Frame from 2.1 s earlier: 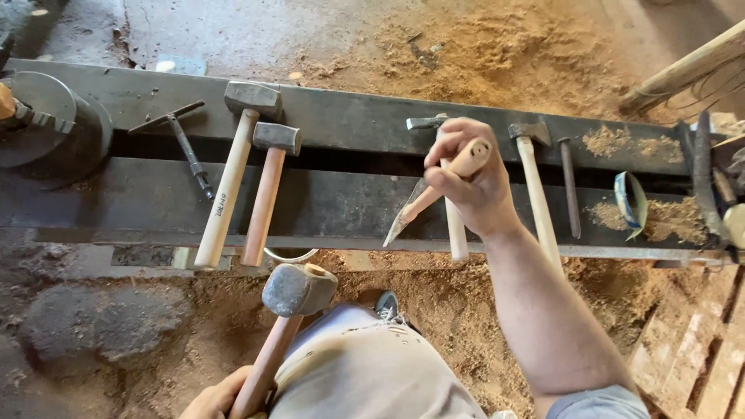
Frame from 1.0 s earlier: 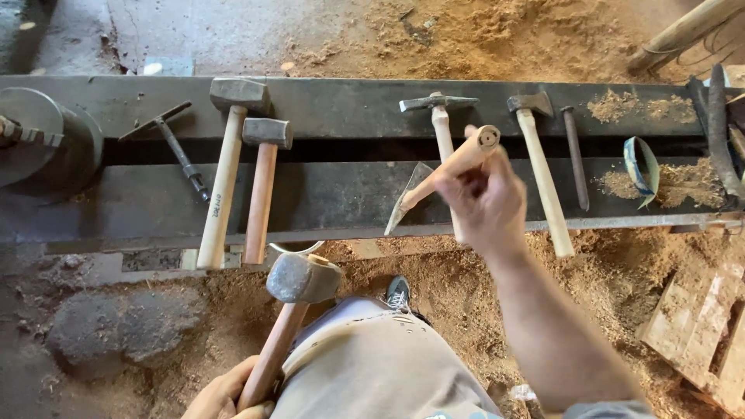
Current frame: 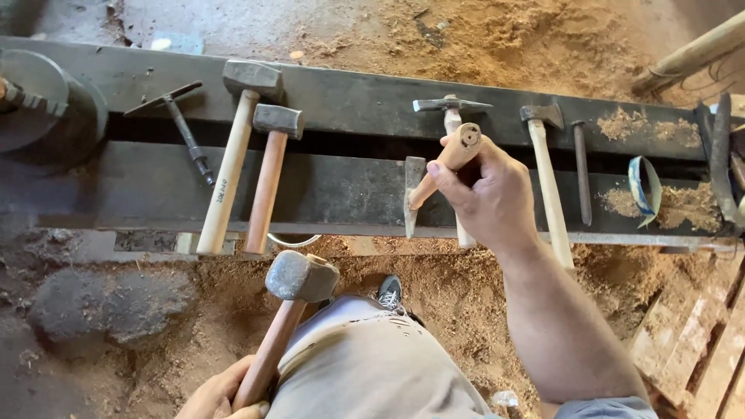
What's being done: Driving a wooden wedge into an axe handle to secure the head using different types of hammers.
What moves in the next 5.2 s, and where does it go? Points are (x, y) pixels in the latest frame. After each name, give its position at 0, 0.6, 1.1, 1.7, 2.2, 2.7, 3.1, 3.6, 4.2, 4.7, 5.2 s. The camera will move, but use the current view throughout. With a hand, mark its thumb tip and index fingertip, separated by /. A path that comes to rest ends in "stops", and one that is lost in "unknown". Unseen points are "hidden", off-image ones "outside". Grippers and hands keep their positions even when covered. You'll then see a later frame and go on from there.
small pick-adze with wooden handle: (433, 179) (447, 175) (456, 175) (461, 189) (460, 196) (456, 193) (453, 191) (458, 194) (457, 190) (449, 199) (447, 193)
club hammer with marked pinkish handle: (281, 326) (279, 319) (279, 320) (288, 325) (287, 328) (284, 332) (294, 329) (302, 290) outside (401, 202) (339, 246)
left hand: (266, 407)/(277, 372) (270, 392)/(273, 361) (273, 397)/(275, 365) (279, 407)/(282, 374) (277, 411)/(281, 378) outside/(281, 383) (280, 418)/(291, 381) (295, 379)/(298, 349) (486, 262)/(507, 189) (377, 341)/(375, 317) (318, 371)/(316, 358)
right hand: (435, 164)/(444, 160) (448, 165)/(456, 159) (455, 166)/(464, 149) (445, 162)/(456, 181) (442, 171)/(457, 193) (440, 167)/(457, 184) (439, 168)/(452, 184) (443, 172)/(462, 191) (436, 171)/(458, 190) (433, 168)/(462, 194) (432, 171)/(449, 189)

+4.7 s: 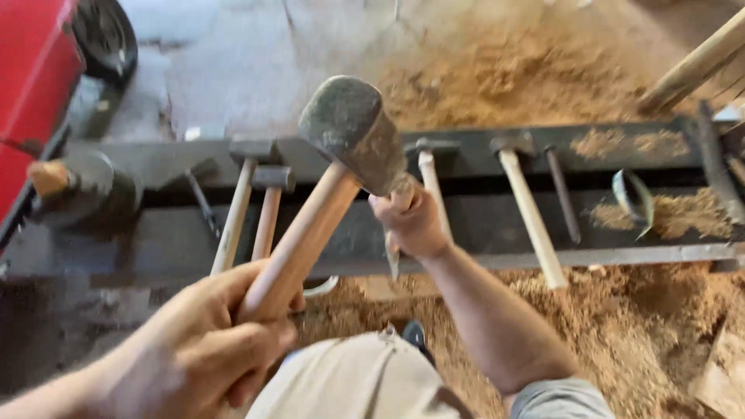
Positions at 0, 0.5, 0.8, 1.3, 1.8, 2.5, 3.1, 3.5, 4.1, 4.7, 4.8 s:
small pick-adze with wooden handle: (396, 223) (389, 218) (393, 218) (404, 218) (418, 220) (422, 215) (421, 215) (413, 225) (413, 221) (384, 212) (385, 215)
club hammer with marked pinkish handle: (314, 221) (278, 265) (291, 269) (310, 262) (358, 239) (437, 165) (483, 147) (470, 205) (305, 289) (303, 256) (304, 254)
left hand: (295, 334)/(299, 317) (261, 371)/(262, 361) (267, 372)/(277, 356) (287, 357)/(296, 345) (322, 351)/(332, 334) (385, 285)/(370, 290) (412, 293)/(404, 292) (417, 320)/(400, 315) (288, 371)/(285, 365) (306, 291)/(294, 281) (305, 287)/(294, 266)
right hand: (374, 198)/(398, 216) (371, 200)/(384, 213) (372, 199)/(387, 212) (383, 199)/(398, 217) (397, 206)/(412, 211) (397, 198)/(422, 212) (400, 197)/(418, 212) (392, 219)/(408, 233) (407, 199)/(418, 211) (374, 194)/(396, 219) (381, 197)/(404, 222)

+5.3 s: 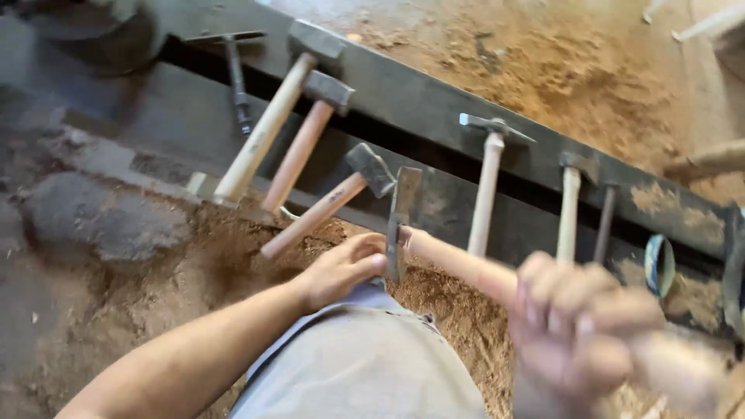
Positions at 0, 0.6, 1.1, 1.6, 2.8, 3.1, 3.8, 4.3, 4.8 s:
small pick-adze with wooden handle: (483, 276) (402, 234) (364, 189) (382, 209) (404, 216) (403, 216) (416, 250) (419, 285) (341, 335)
left hand: (385, 262)/(393, 245) (425, 291)/(409, 283) (343, 251)/(337, 254) (343, 283)/(343, 276) (351, 305)/(346, 297) (350, 303)/(346, 295) (331, 328)/(335, 317) (327, 334)/(315, 323) (321, 328)/(311, 324)
right hand: (611, 363)/(588, 330) (321, 393)/(348, 355) (379, 322)/(385, 311) (370, 309)/(372, 287) (428, 252)/(408, 245) (430, 281)/(410, 276) (546, 242)/(515, 205) (566, 258)/(495, 225) (396, 406)/(382, 296)

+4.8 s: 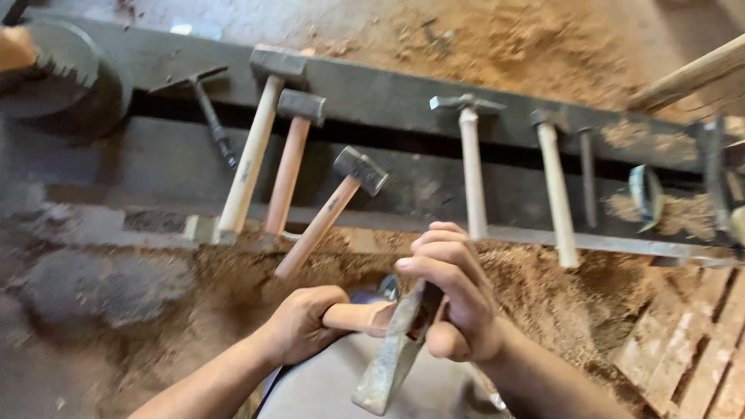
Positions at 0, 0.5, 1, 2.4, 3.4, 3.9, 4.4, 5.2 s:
small pick-adze with wooden handle: (375, 319) (359, 313) (344, 307) (361, 280) (404, 186) (428, 133) (486, 69) (463, 55)
left hand: (351, 322)/(341, 321) (351, 326)/(341, 321) (348, 325)/(328, 326) (337, 325)/(340, 313) (385, 243)/(379, 202) (474, 123)/(475, 100) (487, 55)/(483, 50) (470, 70)/(467, 61)
right hand: (446, 353)/(405, 268) (382, 344)/(396, 265) (364, 321)/(386, 254) (404, 272)/(419, 246) (447, 148)/(443, 142) (445, 147)/(432, 134) (466, 164)/(457, 149) (454, 62)/outside

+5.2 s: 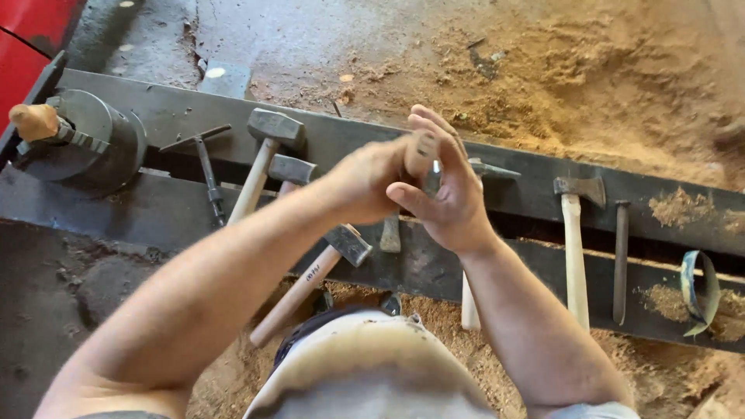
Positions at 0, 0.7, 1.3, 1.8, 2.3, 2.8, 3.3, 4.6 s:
small pick-adze with wooden handle: (410, 175) (380, 180) (393, 183) (401, 186) (398, 200) stops
club hammer with marked pinkish handle: (314, 276) (316, 275) (313, 274) (289, 239) (330, 190) (343, 157) (287, 235) (290, 222)
left hand: (422, 185)/(423, 173) (306, 306)/(303, 270) (301, 311)/(301, 305) (261, 318)/(247, 319) (269, 307)/(258, 298) (279, 266)/(285, 265) (252, 322)/(228, 322) (239, 313)/(237, 315)
right hand: (388, 191)/(416, 118) (377, 140)/(388, 165) (381, 147)/(391, 166) (384, 157)/(393, 175) (383, 161)/(403, 181) (380, 161)/(408, 185) (389, 169)/(395, 178) (383, 160)/(397, 179)

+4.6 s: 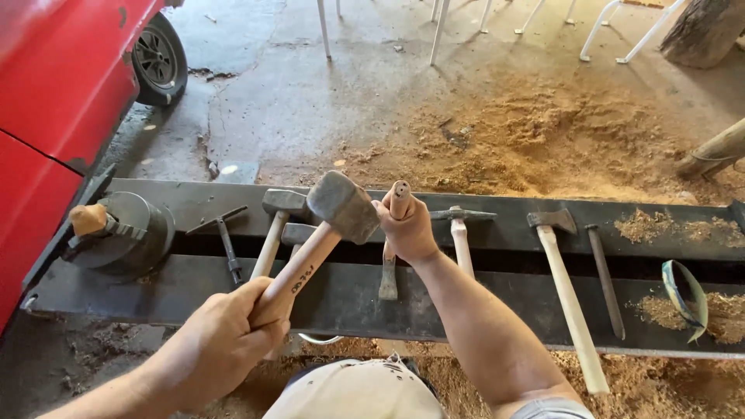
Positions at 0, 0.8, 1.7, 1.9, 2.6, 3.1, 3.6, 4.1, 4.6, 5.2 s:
small pick-adze with wooden handle: (393, 233) (387, 238) (367, 232) (368, 231) (377, 227) (393, 234) (401, 248) (395, 230) (380, 239) (374, 235)
club hammer with marked pinkish handle: (307, 261) (301, 213) (269, 388) (265, 391) (267, 344) (288, 235) (329, 259) (266, 291) (269, 326) (253, 329)
left hand: (274, 329)/(273, 329) (287, 284)/(276, 288) outside outside (248, 401)/(253, 390) (266, 310)/(282, 270) (292, 316)/(287, 320) (251, 370)/(246, 358) (245, 387)/(234, 386) (234, 392)/(223, 391)
right hand: (375, 207)/(388, 220) (373, 220)/(400, 227) (366, 209)/(372, 216) (369, 207)/(380, 213) (370, 207)/(379, 224) (371, 211)/(390, 224) (385, 224)/(394, 225) (380, 213)/(387, 222) (377, 217)/(383, 226) (372, 213)/(382, 222)

